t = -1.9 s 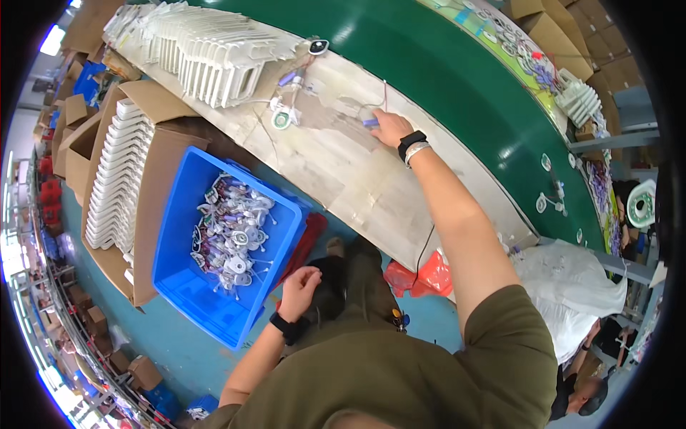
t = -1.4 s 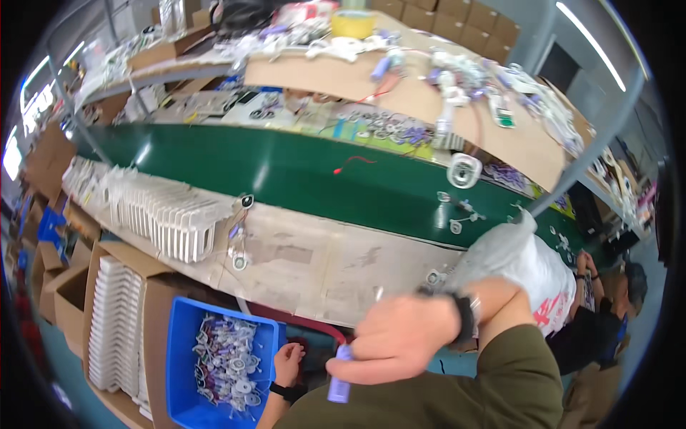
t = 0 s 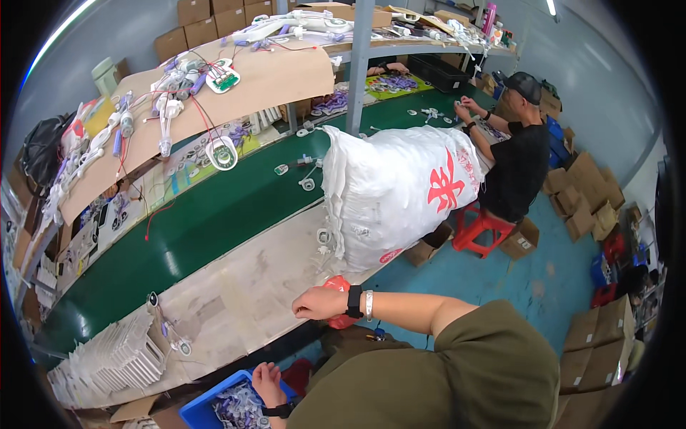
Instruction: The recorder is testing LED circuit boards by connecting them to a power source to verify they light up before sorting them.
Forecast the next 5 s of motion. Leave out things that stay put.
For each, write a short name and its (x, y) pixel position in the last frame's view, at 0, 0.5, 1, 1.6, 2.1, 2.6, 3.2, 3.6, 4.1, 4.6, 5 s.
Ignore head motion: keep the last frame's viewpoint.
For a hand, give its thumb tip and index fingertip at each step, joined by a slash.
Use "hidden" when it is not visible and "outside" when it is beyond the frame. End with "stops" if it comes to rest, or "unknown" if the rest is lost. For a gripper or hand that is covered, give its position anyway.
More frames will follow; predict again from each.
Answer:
wired LED circuit board assembly with white housing: (304, 171) (304, 171) (304, 171) (291, 174) (290, 175) (230, 219) (213, 357) (188, 370) (167, 377) (175, 371) (179, 381)
left hand: (262, 365)/(264, 364) (264, 371)/(266, 370) (266, 355)/(269, 353) (278, 352)/(281, 352) (288, 374)/(290, 374) (260, 337)/(256, 334) (221, 351)/(229, 350) (193, 371)/(200, 370) (162, 393)/(167, 383) (155, 395)/(159, 383) (156, 416)/(157, 409)
right hand: (300, 316)/(300, 314) (294, 311)/(294, 310) (277, 278)/(277, 278) (291, 181)/(289, 171) (289, 177)/(290, 172) (239, 212)/(241, 211) (242, 342)/(238, 339) (245, 333)/(244, 333) (253, 375)/(233, 358) (241, 362)/(235, 353) (238, 343)/(227, 346)

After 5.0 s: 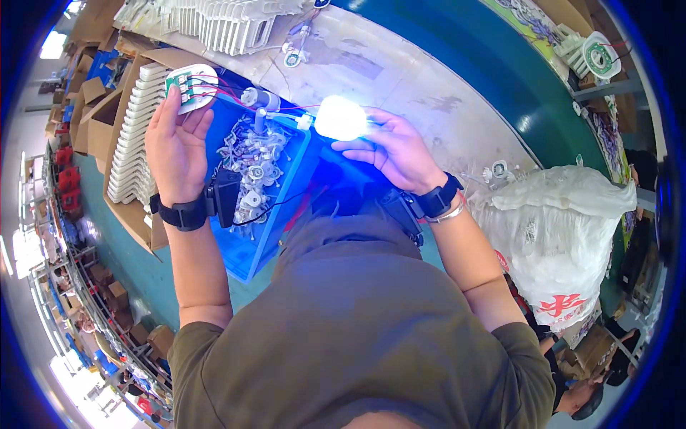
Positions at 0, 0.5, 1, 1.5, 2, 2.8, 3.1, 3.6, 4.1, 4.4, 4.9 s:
wired LED circuit board assembly with white housing: (260, 101) (230, 128) (221, 158) (194, 148) (154, 179) (161, 209) (194, 207) hidden hidden hidden hidden
left hand: (170, 92)/(182, 85) (175, 104)/(185, 97) (177, 110)/(189, 103) (183, 111)/(194, 106) (151, 145)/(161, 139) (150, 196)/(156, 191) (179, 195)/(186, 192) (234, 189)/(239, 189) (280, 172)/(282, 172) stops
right hand: (365, 131)/(348, 115) (359, 136)/(343, 122) (362, 141)/(346, 128) (375, 144)/(365, 142) (405, 168)/(400, 166) (386, 178)/(382, 177) (391, 185)/(389, 185) (403, 194)/(402, 191) (406, 192)/(406, 192) (422, 167)/(420, 167) (423, 154)/(424, 153)

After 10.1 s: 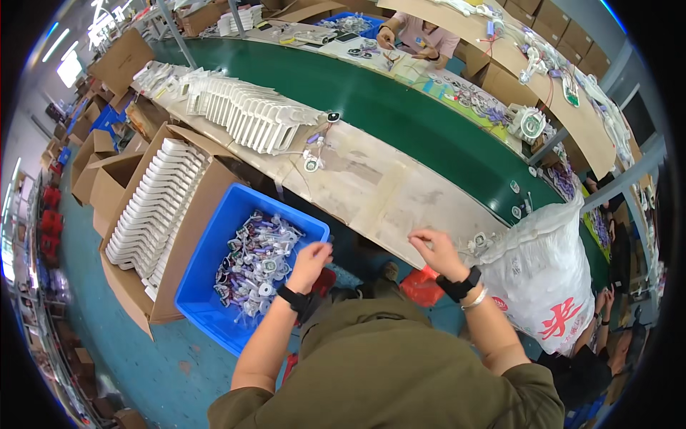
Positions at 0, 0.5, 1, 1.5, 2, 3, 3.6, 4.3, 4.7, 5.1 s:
wired LED circuit board assembly with white housing: (522, 202) (522, 202) (522, 202) (522, 202) (522, 202) (522, 202) (508, 191) (456, 143) (370, 185) (344, 173)
left hand: (330, 254)/(333, 252) (301, 281)/(300, 282) (309, 286)/(303, 285) (310, 286)/(302, 286) (311, 287)/(303, 286) (305, 290)/(296, 291) (304, 287)/(296, 290) (334, 252)/(325, 246) (359, 187)/(354, 187) (304, 179)/(293, 177)
right hand: (416, 245)/(413, 242) (420, 272)/(419, 271) (425, 286)/(424, 285) (431, 294)/(431, 294) (428, 296)/(429, 294) (452, 190)/(451, 191) (504, 190)/(512, 183) (454, 154)/(454, 155) (365, 202)/(362, 195) (368, 209)/(364, 207)

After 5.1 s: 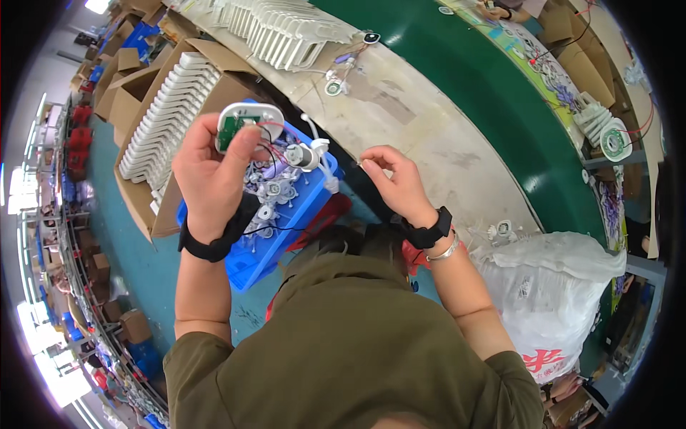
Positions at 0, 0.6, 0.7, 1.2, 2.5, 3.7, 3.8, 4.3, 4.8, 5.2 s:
wired LED circuit board assembly with white housing: (277, 139) (280, 145) (279, 138) (289, 131) (282, 167) (300, 164) (299, 163) (269, 167) (205, 204) (205, 218)
left hand: (252, 130)/(243, 124) (222, 111)/(218, 100) (227, 104)/(227, 94) (234, 92)/(236, 89) (188, 111)/(196, 105) (207, 113)/(213, 111) (209, 117)/(215, 113) (206, 129)/(213, 123) (172, 199)/(175, 192) (192, 208)/(195, 208)
right hand: (367, 164)/(364, 159) (345, 187)/(329, 173) (357, 166)/(329, 166) (330, 165)/(321, 160) (356, 211)/(357, 175) (371, 210)/(377, 167) (368, 210)/(373, 168) (355, 205)/(356, 166) (341, 229)/(334, 211) (400, 232)/(396, 226)

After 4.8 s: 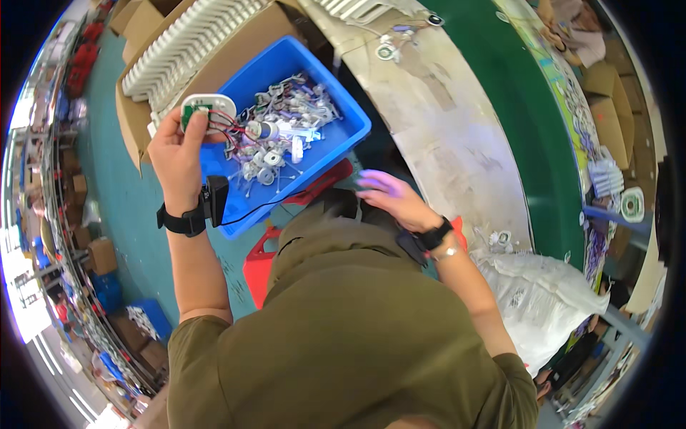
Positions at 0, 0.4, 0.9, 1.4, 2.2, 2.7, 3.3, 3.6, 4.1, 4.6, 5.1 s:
wired LED circuit board assembly with white housing: (244, 127) (218, 148) hidden hidden hidden hidden hidden hidden hidden hidden hidden
left hand: (198, 113)/(202, 107) (201, 135)/(204, 136) (289, 162)/(283, 158) (307, 172)/(303, 161) (311, 180)/(305, 167) (317, 188)/(308, 166) (324, 192)/(309, 165) (318, 185)/(306, 163) (333, 194)/(324, 180) (395, 232)/(394, 225) (434, 229)/(433, 223)
right hand: (373, 194)/(366, 174) (420, 213)/(415, 205) (420, 221)/(416, 216) (428, 224)/(425, 222) (424, 203)/(422, 199) (409, 210)/(409, 207) (418, 238)/(421, 236) (418, 247)/(422, 242) (444, 300)/(447, 293) (429, 318)/(431, 313) (419, 316)/(421, 313)

